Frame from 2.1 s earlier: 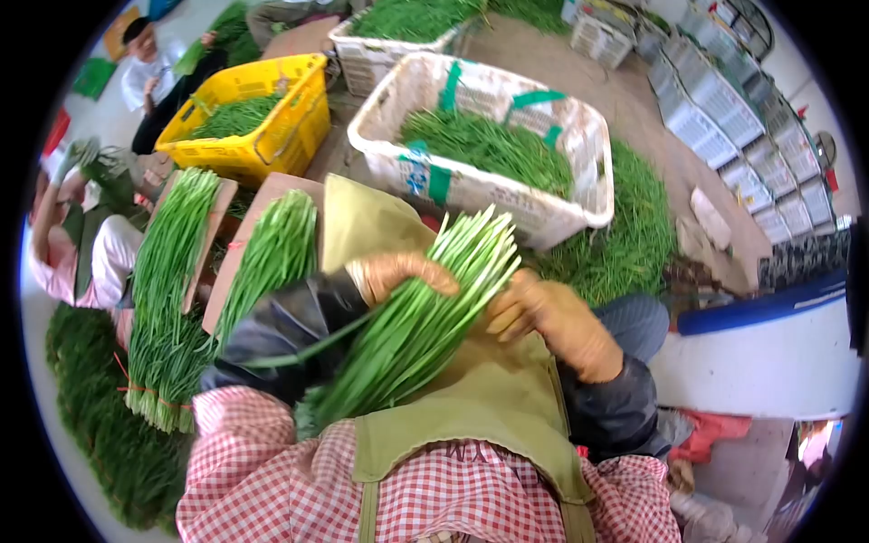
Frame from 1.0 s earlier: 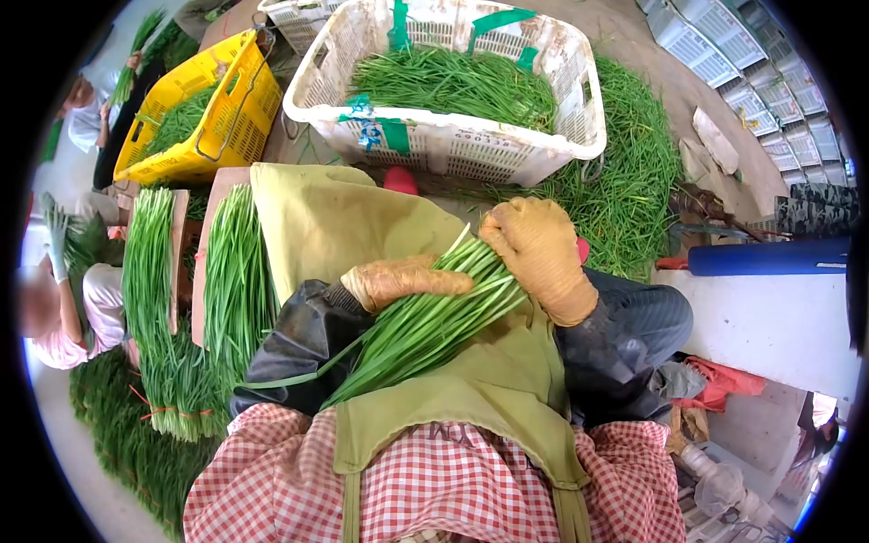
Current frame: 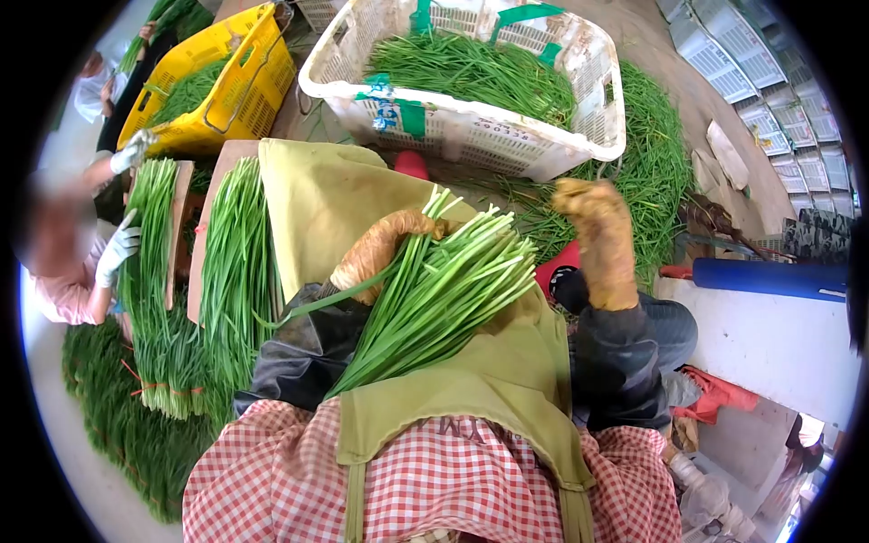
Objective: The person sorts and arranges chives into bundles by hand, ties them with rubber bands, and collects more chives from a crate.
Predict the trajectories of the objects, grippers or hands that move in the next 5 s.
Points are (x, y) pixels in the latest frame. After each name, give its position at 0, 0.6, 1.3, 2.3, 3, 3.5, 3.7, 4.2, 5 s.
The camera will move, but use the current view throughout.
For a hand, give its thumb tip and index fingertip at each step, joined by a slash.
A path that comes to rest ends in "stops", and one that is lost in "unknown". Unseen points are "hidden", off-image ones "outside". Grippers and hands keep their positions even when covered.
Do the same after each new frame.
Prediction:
bunch of green chives: (434, 299) (412, 305) (437, 304) (455, 316) (449, 311) (432, 310) (432, 308) (443, 316) (434, 304)
left hand: (431, 223)/(443, 236) (399, 206)/(424, 202) (440, 248)/(454, 266) (483, 279)/(487, 271) (475, 271)/(479, 275) (441, 264)/(458, 280) (438, 249)/(456, 268) (484, 297)/(495, 285) (438, 241)/(456, 260)
right hand: (578, 203)/(578, 203) (421, 265)/(429, 251) (601, 170)/(602, 173) (507, 194)/(483, 243) (488, 230)/(478, 227) (615, 192)/(609, 182) (529, 222)/(498, 216) (549, 193)/(521, 182) (568, 227)/(509, 228)

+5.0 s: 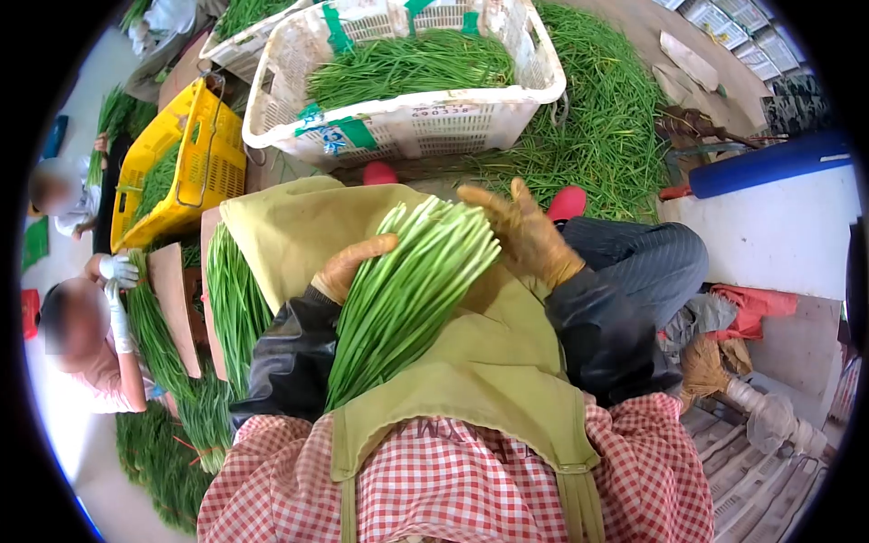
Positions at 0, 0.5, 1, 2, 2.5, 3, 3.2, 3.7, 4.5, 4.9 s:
bunch of green chives: (405, 296) (379, 289) (375, 289) (353, 282) (345, 285) (342, 287) (355, 285) (368, 288) (371, 287) (365, 319)
left hand: (387, 236)/(414, 248) (329, 236)/(386, 234) (316, 217)/(409, 228) (311, 221)/(390, 226) (306, 225)/(381, 224) (304, 226)/(374, 220) (301, 226)/(370, 216) (313, 226)/(363, 216) (342, 233)/(387, 221) (372, 246)/(423, 250)
right hand: (515, 178)/(459, 201) (415, 138)/(368, 180) (479, 166)/(459, 169) (516, 191)/(516, 184) (424, 196)/(412, 199) (589, 151)/(595, 147) (577, 137)/(591, 125) (424, 175)/(415, 183) (511, 180)/(441, 166) (387, 216)/(358, 173)

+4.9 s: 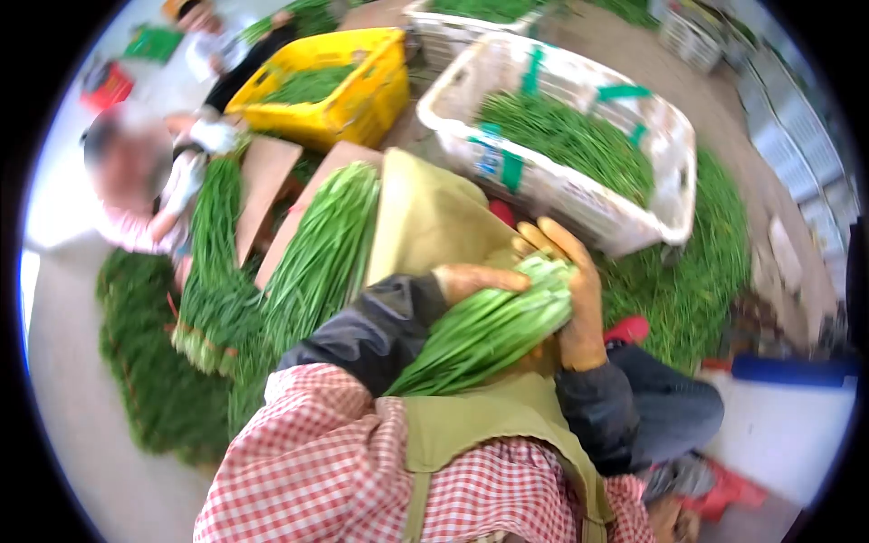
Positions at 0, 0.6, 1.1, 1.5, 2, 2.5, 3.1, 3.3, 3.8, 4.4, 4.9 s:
bunch of green chives: (482, 330) (508, 309) (668, 284) (644, 168) (408, 200) (279, 238) (331, 235) (330, 239) (312, 246) stops
loose pile of green chives: (323, 251) (323, 251) (323, 251) (352, 242) (331, 253) (331, 253) hidden hidden hidden hidden hidden
left hand: (520, 280)/(545, 305) (441, 322)/(467, 312) (359, 212)/(315, 190) (354, 205)/(326, 191) (225, 97)/(156, 75) (325, 224)/(276, 191) (332, 216)/(318, 212) (330, 214)/(321, 210) (352, 228)/(310, 201) (365, 226)/(309, 200) (366, 244)/(314, 202)
right hand: (574, 272)/(549, 221) (737, 176)/(725, 150) (773, 173)/(772, 159) (723, 65)/(721, 55) (120, 52)/(132, 42) (312, 157)/(308, 153) (351, 156)/(352, 161) (332, 221)/(337, 223) (372, 251)/(381, 253) (407, 256)/(406, 254) (405, 252)/(398, 256)

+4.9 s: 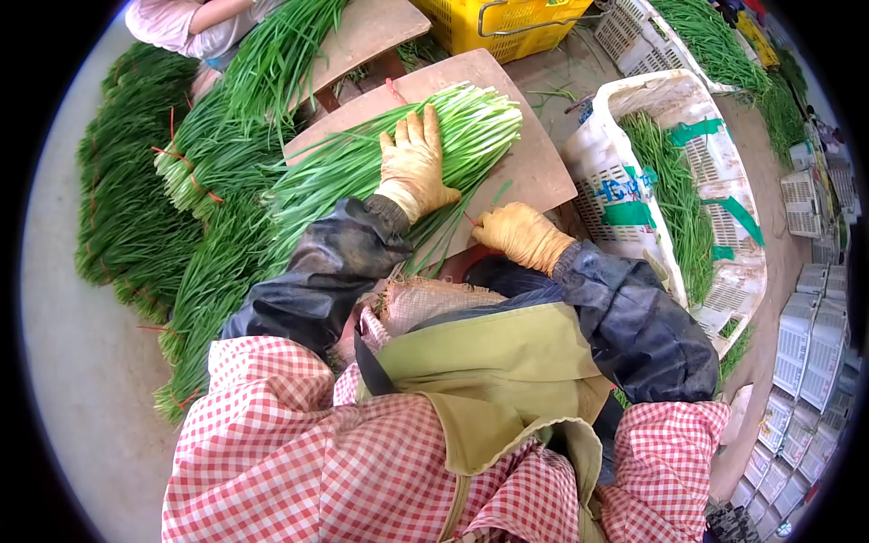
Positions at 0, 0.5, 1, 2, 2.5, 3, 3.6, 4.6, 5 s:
bunch of green chives: (387, 163) (387, 163) (363, 153) (392, 151) (392, 151) (392, 151) (392, 151) (364, 158) (367, 157)
red tie string: (471, 220) (491, 185) (390, 101) (415, 91) (418, 94) (420, 89) (418, 92) hidden hidden
left hand: (455, 194)/(424, 106) (474, 196)/(422, 106) (437, 160)/(427, 112) (412, 85)/(397, 92) (413, 95)/(406, 97) (416, 85)/(420, 88) (413, 84)/(419, 88) (402, 100)/(404, 92) (401, 112)/(400, 102)
right hand: (494, 236)/(482, 231) (497, 183)/(499, 188) (394, 114)/(389, 96) (417, 94)/(422, 94) (419, 94)/(422, 92) (418, 96)/(424, 94) (418, 96)/(422, 97) (402, 102)/(404, 90) (409, 123)/(409, 128)

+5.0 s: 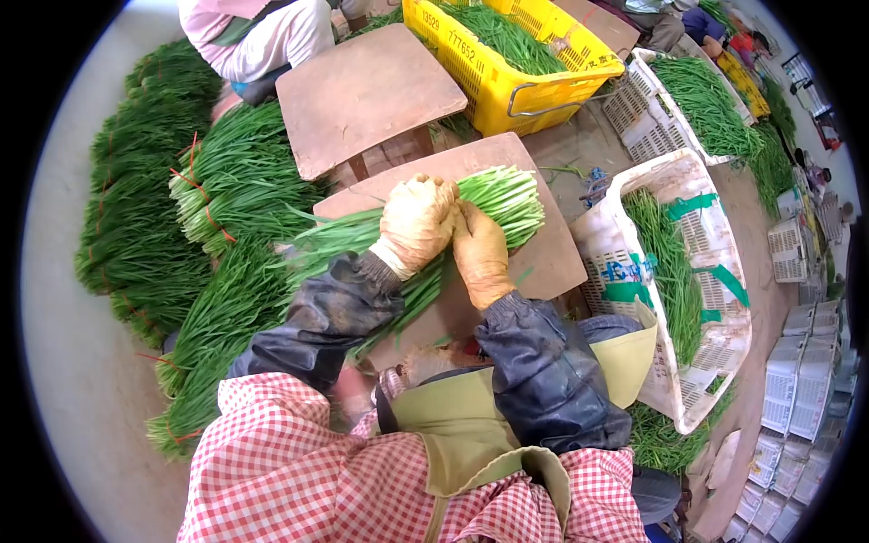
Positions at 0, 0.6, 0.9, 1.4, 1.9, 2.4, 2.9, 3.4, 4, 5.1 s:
bunch of green chives: (407, 238) (434, 248) (429, 273) (414, 234) (420, 285) (464, 123) (591, 138) (490, 185) (481, 199) (500, 203)
red tie string: hidden (480, 255) (474, 244) (484, 245) (503, 247) (523, 250) (478, 226) (441, 207) (441, 200) (455, 251)
left hand: (449, 203)/(450, 193) (496, 211)/(465, 176) (463, 264)/(464, 199) (489, 242)/(455, 204) (451, 354)/(465, 339) (456, 175)/(479, 166) (502, 179)/(490, 171) (433, 207)/(416, 186) (452, 252)/(422, 210) (447, 265)/(439, 202)
right hand: (453, 213)/(450, 215) (506, 258)/(497, 273) (486, 238)/(474, 257) (498, 261)/(488, 276) (412, 276)/(423, 241) (589, 182)/(575, 174) (555, 194)/(535, 180) (482, 222)/(468, 218) (450, 200)/(452, 172) (526, 230)/(538, 232)

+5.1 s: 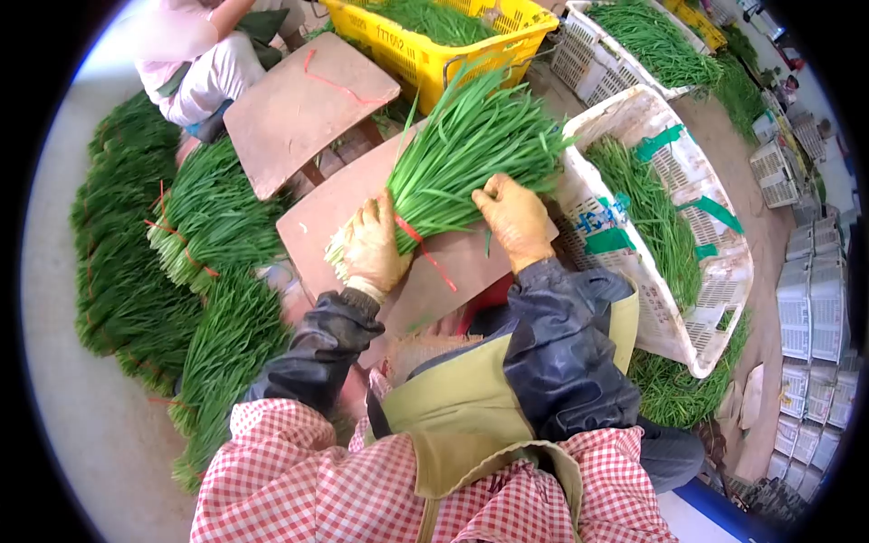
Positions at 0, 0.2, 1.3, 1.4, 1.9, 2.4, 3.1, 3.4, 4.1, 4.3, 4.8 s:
bunch of green chives: (448, 176) (451, 173) (443, 166) (443, 160) (457, 172) (453, 173) (448, 167) (456, 126) (451, 181) (442, 183) (451, 219)
red tie string: (410, 232) (410, 232) (403, 205) (400, 203) (407, 231) (414, 258) (394, 203) (431, 159) (402, 298) (387, 308) (413, 331)
left hand: (407, 249)/(383, 189) (407, 249)/(381, 190) (407, 224)/(374, 161) (405, 222)/(376, 165) (403, 230)/(387, 191) (403, 235)/(388, 193) (406, 225)/(386, 180) (421, 187)/(387, 134) (436, 215)/(433, 168) (414, 185)/(428, 171) (425, 204)/(437, 200)
right hand: (475, 195)/(490, 195) (480, 196)/(491, 198) (429, 242)/(426, 250) (429, 246)/(427, 253) (373, 247)/(363, 231) (507, 129)/(508, 113) (626, 139)/(604, 140) (555, 183)/(547, 192) (450, 209)/(448, 191) (452, 215)/(449, 194) (589, 255)/(554, 278)

